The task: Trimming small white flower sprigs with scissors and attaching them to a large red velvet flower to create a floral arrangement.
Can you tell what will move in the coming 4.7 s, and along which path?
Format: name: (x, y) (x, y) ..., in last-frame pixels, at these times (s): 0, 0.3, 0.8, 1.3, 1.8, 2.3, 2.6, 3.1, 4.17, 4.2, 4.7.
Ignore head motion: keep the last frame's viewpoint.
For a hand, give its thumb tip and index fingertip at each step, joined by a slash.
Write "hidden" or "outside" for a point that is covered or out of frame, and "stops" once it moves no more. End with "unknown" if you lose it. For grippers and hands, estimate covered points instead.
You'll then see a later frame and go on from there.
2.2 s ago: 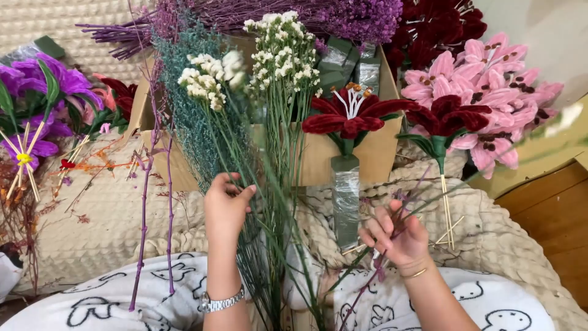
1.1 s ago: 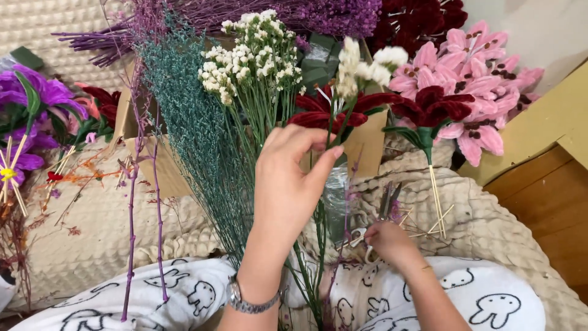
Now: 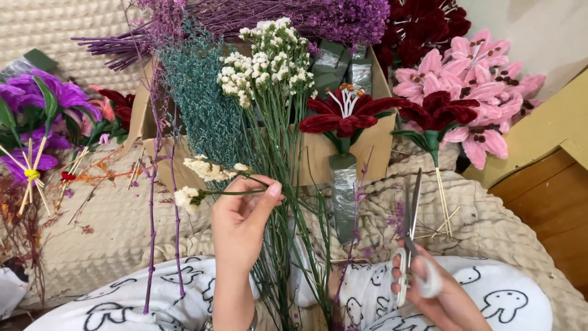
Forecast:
white-handled scissors: (409, 244) (385, 248) (340, 256) (371, 260) (328, 221) (369, 244) (374, 252) (378, 252) (393, 223) (398, 225) (400, 265)
long-stemmed white flower branch: (271, 161) (271, 161) (271, 161) (271, 161) (271, 161) (277, 174) (303, 173) (365, 175) (359, 176) stops
small bunch of white flower sprigs: (216, 179) (218, 181) (227, 189) (163, 165) (260, 155) (255, 155) (295, 156) (292, 150) (202, 157) (202, 157) (207, 155)
left hand: (277, 188)/(276, 188) (280, 186)/(280, 185) (294, 195)/(295, 195) (234, 181)/(241, 177) (277, 181)/(286, 177) (277, 179)/(280, 185) (309, 192)/(311, 191) (320, 190)/(321, 183) (267, 178)/(279, 181) (266, 178)/(281, 180) (266, 174)/(281, 202)

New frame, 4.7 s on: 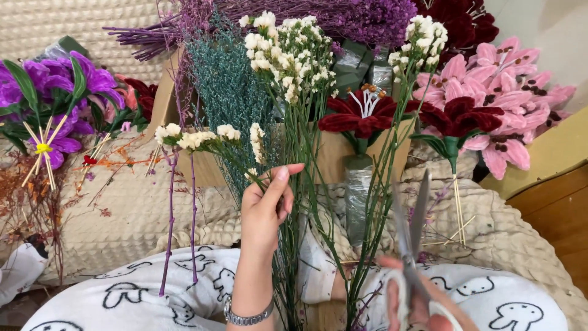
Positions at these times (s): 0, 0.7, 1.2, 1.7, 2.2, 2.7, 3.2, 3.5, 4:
white-handled scissors: (411, 268) (343, 272) (348, 284) (391, 268) (378, 281) stops
small bunch of white flower sprigs: (230, 147) (241, 150) (245, 162) (225, 164) (225, 166) (229, 169) (231, 170) (300, 200) (303, 194)
left hand: (285, 169)/(298, 197) (293, 174)/(302, 189) (310, 180)/(305, 180) (292, 175)/(288, 176) (289, 174)/(286, 178) (290, 177)/(285, 183) (286, 171)/(279, 185) (302, 175)/(301, 165) (322, 177)/(320, 176)
right hand: (398, 288)/(379, 262) (359, 295)/(327, 278) (350, 317)/(332, 289) (383, 307)/(371, 264) (379, 317)/(376, 267) (377, 318)/(369, 270) (373, 311)/(376, 270) (368, 313)/(371, 272) (365, 311)/(373, 267)

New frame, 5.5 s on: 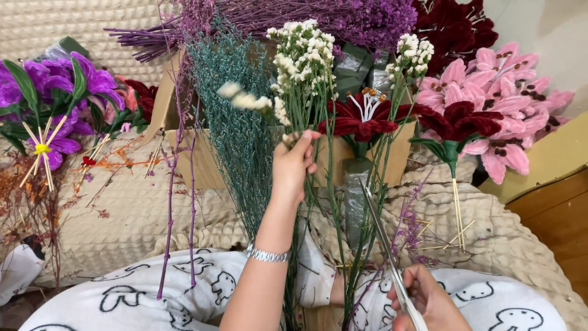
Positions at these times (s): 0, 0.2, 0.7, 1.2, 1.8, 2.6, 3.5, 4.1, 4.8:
white-handled scissors: (395, 271) (398, 266) (392, 268) (388, 269) (389, 269) (402, 238) (450, 225) (423, 231) (423, 231)
small bunch of white flower sprigs: (271, 112) (294, 83) (327, 69) (354, 43) (281, 70) (230, 91) (174, 120) (316, 158) (301, 163)
left hand: (308, 133)/(318, 135) (327, 114)/(330, 112) (353, 118)/(349, 117) (356, 92)/(360, 87) (329, 95)/(326, 132) (302, 120)/(293, 172) (239, 145)/(254, 151) (344, 185)/(352, 196) (330, 182)/(350, 194)
right hand: (395, 320)/(408, 286) (395, 280)/(386, 291) (391, 300)/(378, 294) (399, 309)/(375, 293) (390, 304)/(378, 289) (399, 276)/(397, 260) (428, 238)/(434, 246) (354, 252)/(352, 240) (358, 213)/(369, 201)

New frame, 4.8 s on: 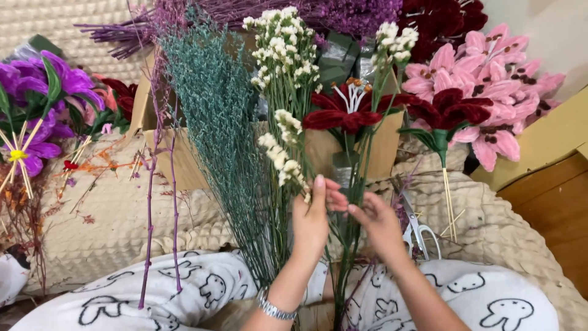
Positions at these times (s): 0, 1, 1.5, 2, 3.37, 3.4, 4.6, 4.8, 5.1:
red velvet lily on wrapped foam block: (349, 131) (349, 131) (349, 131) (349, 131) (376, 180) (379, 182) (327, 174) (342, 149) (349, 138)
long-stemmed white flower branch: (360, 175) (234, 174) stops
small bunch of white flower sprigs: (287, 161) (230, 155) (149, 207) (126, 285) (309, 174) (311, 172) (305, 174) (305, 175) (306, 182)
single white flower sprig: hidden hidden (159, 172) (110, 229) (531, 109) (533, 108) (478, 116) (482, 126) (474, 141)
thin purple twig: (397, 198) (369, 233) (407, 203) hidden hidden hidden hidden hidden hidden
left hand: (317, 180)/(338, 190) (284, 182)/(308, 187) (281, 274)/(315, 282) (265, 251)/(290, 267) (366, 205)/(345, 208) (366, 208)/(344, 212) (337, 204)/(322, 202) (334, 197)/(321, 183) (342, 200)/(340, 194)
right hand: (348, 209)/(359, 196) (364, 218)/(361, 210) (492, 164)/(475, 153) (313, 275)/(301, 276) (430, 189)/(436, 176) (429, 188)/(434, 175) (406, 191)/(403, 176) (406, 192)/(406, 179) (395, 196)/(395, 187)

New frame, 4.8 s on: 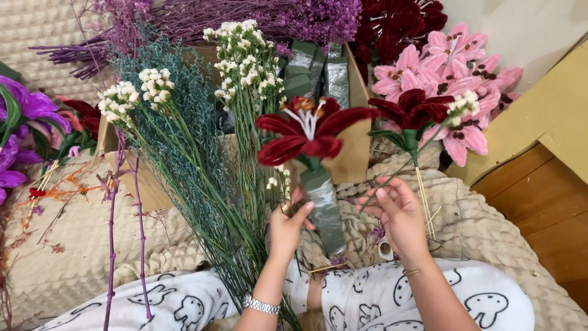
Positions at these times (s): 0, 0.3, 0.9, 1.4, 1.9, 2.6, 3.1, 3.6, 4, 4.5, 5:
red velvet lily on wrapped foam block: (312, 154) (317, 143) (317, 143) (317, 143) (317, 143) (339, 164) (356, 189) (361, 192) (358, 193) stops
small bunch of white flower sprigs: (280, 182) (281, 190) (313, 185) (291, 186) (293, 182) (295, 177) (297, 170) (303, 171) (300, 172) stops
single white flower sprig: (446, 122) (440, 137) (415, 249) (397, 178) (445, 138) (488, 132) (467, 129) (456, 126) (457, 127) (444, 122) (437, 118)
left hand: (311, 202)/(298, 189) (318, 205)/(316, 199) (335, 213)/(338, 215) (336, 212)/(339, 215) unknown
right hand: (380, 192)/(379, 179) (369, 197)/(369, 188) (343, 214)/(340, 210) (364, 202)/(366, 196) (367, 191)/(361, 187) (400, 181)/(400, 173) (375, 186)/(379, 178) (368, 192)/(371, 174) (369, 192)/(368, 174) (366, 192)/(363, 179) (364, 192)/(365, 178)

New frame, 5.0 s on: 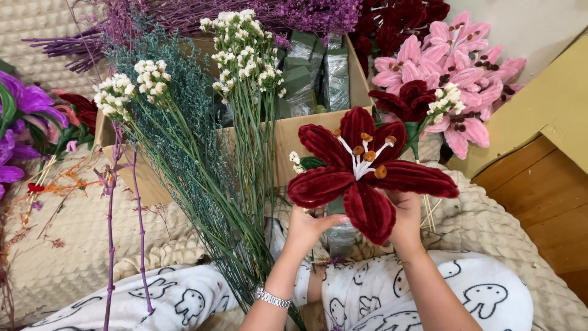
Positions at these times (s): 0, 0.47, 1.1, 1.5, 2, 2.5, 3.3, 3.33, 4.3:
red velvet lily on wrapped foam block: (355, 186) (353, 184) (355, 188) (353, 187) (355, 187) (353, 186) (345, 176) (344, 174) (339, 169)
small bunch of white flower sprigs: (297, 164) (295, 161) (300, 164) (297, 161) (298, 162) (298, 161) (285, 162) (277, 164) (274, 180)
single white flower sprig: (438, 110) (430, 124) (439, 133) (420, 142) (420, 137) (415, 144) (401, 129) (400, 127) (385, 113)
left hand: (354, 211)/(334, 196) (352, 211)/(332, 192) (354, 212)/(334, 189) (357, 211)/(336, 190) (354, 210)/(332, 188) (353, 212)/(333, 189) (341, 212)/(325, 190) (336, 210)/(322, 192) (315, 194)/(339, 203)
right hand: (364, 186)/(365, 172) (354, 202)/(360, 187) (369, 187)/(374, 172) (355, 206)/(363, 190) (355, 199)/(366, 183) (353, 204)/(362, 188) (349, 204)/(356, 179) (348, 202)/(355, 177) (336, 224)/(341, 216)

